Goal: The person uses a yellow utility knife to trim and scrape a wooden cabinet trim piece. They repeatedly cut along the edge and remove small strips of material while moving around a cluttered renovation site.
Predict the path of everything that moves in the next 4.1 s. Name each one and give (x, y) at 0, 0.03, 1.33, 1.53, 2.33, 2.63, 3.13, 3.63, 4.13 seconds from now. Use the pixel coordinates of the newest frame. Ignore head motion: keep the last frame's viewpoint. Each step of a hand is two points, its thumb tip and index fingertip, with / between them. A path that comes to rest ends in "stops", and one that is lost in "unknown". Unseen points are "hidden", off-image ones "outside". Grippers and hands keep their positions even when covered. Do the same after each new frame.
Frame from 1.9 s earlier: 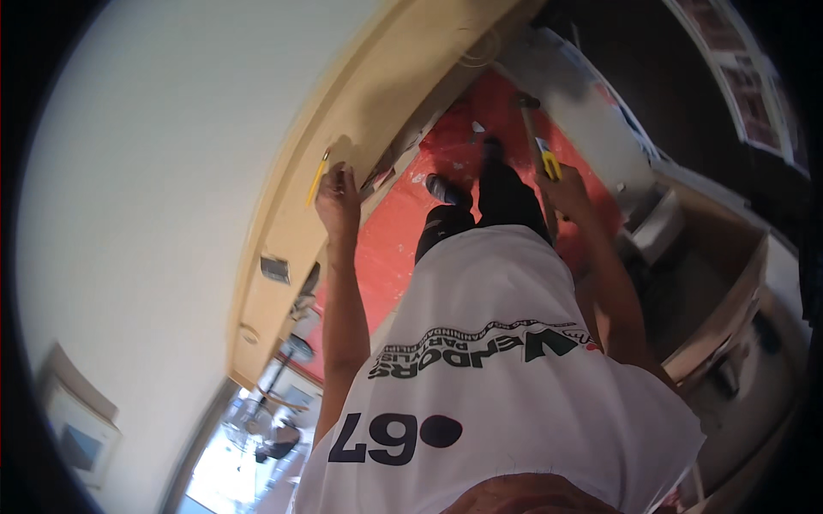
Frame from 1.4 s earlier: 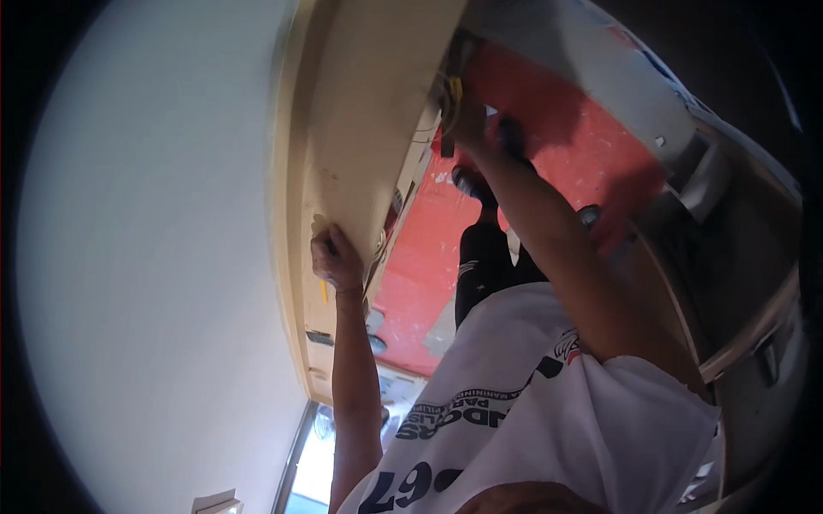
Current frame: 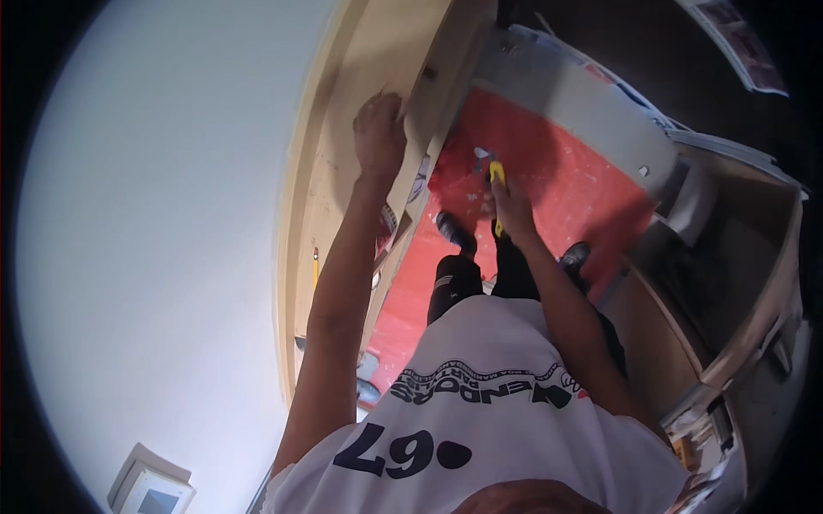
yellow utility knife: (498, 182) (496, 176) (432, 119) (425, 114) (428, 120) (422, 123) (422, 126) (424, 130) (418, 128)
thin coiled strip of wood edge trim: (392, 100) (387, 105) (347, 156) (345, 159) (343, 163) (342, 172) (340, 179) (338, 184) (333, 188)
left hand: (394, 116)/(395, 92) (385, 119)/(386, 97) (347, 146)/(345, 143) (345, 148)/(342, 148) (343, 154)/(341, 154) (342, 165)/(340, 163) (341, 172)/(338, 170) (338, 177)/(336, 173) (335, 185)/(333, 179)
right hand: (493, 182)/(488, 189) (491, 173)/(486, 181) (427, 117)/(434, 132) (419, 114)/(428, 129) (421, 119)/(431, 131) (418, 123)/(427, 133) (416, 126)/(426, 136) (418, 133)/(428, 140) (414, 132)/(422, 142)

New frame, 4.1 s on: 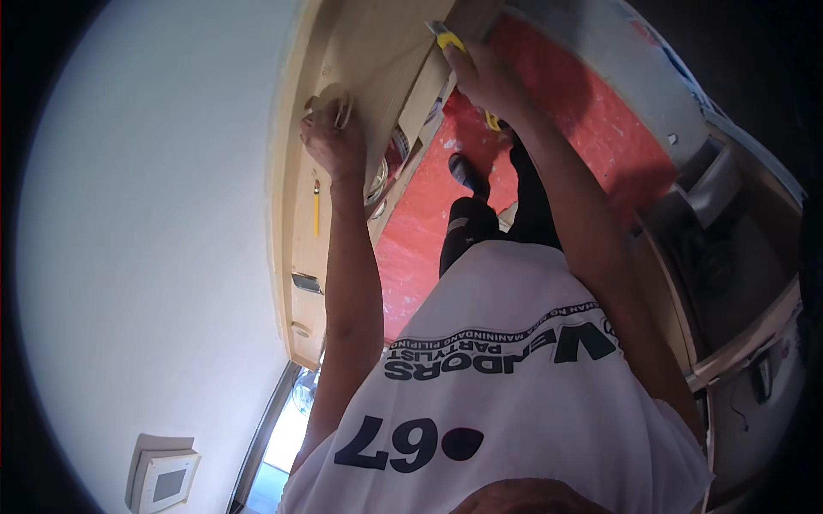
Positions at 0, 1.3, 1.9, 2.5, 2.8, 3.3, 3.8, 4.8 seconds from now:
yellow utility knife: (454, 49) (447, 63) (443, 67) (446, 78) (443, 81) (436, 85) (431, 88) (427, 99)
thin coiled strip of wood edge trim: (342, 112) (333, 137) (328, 147) (329, 158) (326, 161) (318, 169) (319, 181) (312, 191)
left hand: (344, 107)/(342, 101) (336, 131)/(331, 123) (331, 142)/(327, 135) (328, 157)/(326, 150) (326, 156)/(322, 151) (318, 169)/(316, 161) (318, 179)/(316, 171) (312, 195)/(310, 186)
right hand: (450, 53)/(457, 65) (441, 62)/(450, 75) (437, 71)/(446, 80) (436, 81)/(445, 86) (436, 80)/(444, 85) (430, 89)/(441, 98) (427, 94)/(436, 100) (419, 108)/(430, 114)

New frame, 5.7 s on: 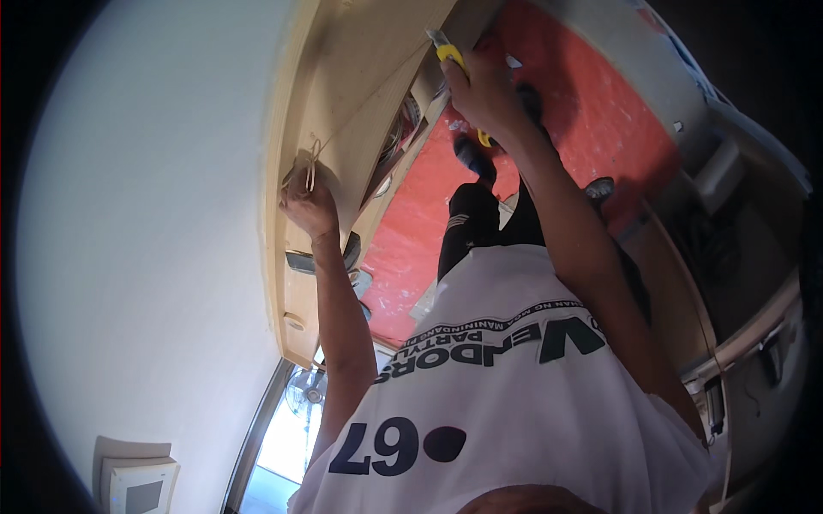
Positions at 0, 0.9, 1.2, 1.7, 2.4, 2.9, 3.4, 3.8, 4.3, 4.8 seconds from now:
yellow utility knife: (453, 59) (447, 65) (444, 74) (437, 72) (426, 90) (426, 94) (424, 101) (450, 34) (589, 43) (647, 144)
thin coiled strip of wood edge trim: (311, 168) (305, 180) (306, 187) (302, 196) (294, 215) (297, 223) (296, 232) (291, 242) (407, 96) (407, 96)
yellow pencil: hidden (333, 229) (335, 236) (319, 251) stops
left hand: (312, 170)/(308, 162) (308, 179)/(301, 170) (309, 187)/(301, 180) (305, 196)/(299, 190) (296, 211)/(288, 205) (298, 219)/(292, 215) (301, 227)/(295, 226) (306, 245)/(293, 234) (301, 290)/(299, 288) (449, 219)/(445, 213)
right hand: (443, 61)/(452, 69) (438, 69)/(448, 79) (436, 75)/(446, 86) (428, 78)/(439, 84) (419, 95)/(431, 102) (418, 101)/(431, 108) (420, 104)/(433, 106) (412, 52)/(441, 46) (576, 48)/(585, 44) (635, 148)/(639, 153)

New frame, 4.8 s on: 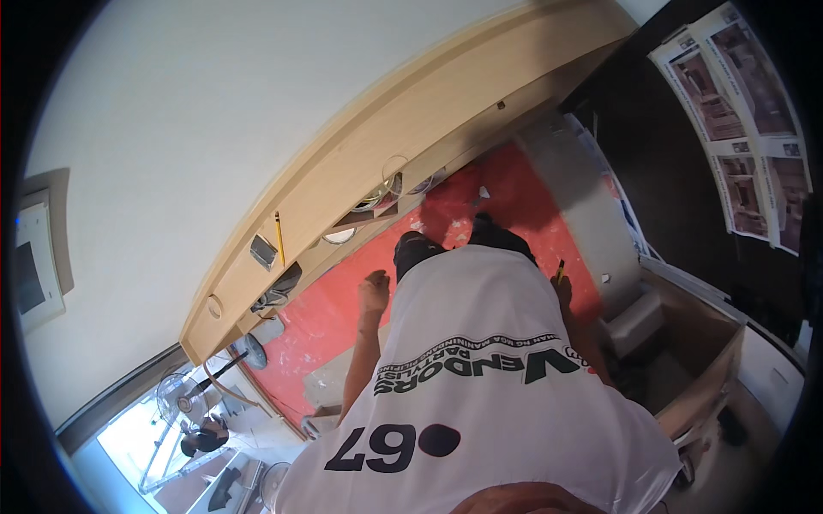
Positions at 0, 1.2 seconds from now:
yellow utility knife: (561, 271) (301, 195)
left hand: (382, 282)/(380, 277) (382, 355)/(384, 355)
right hand: (549, 273)/(552, 278) (313, 194)/(300, 183)

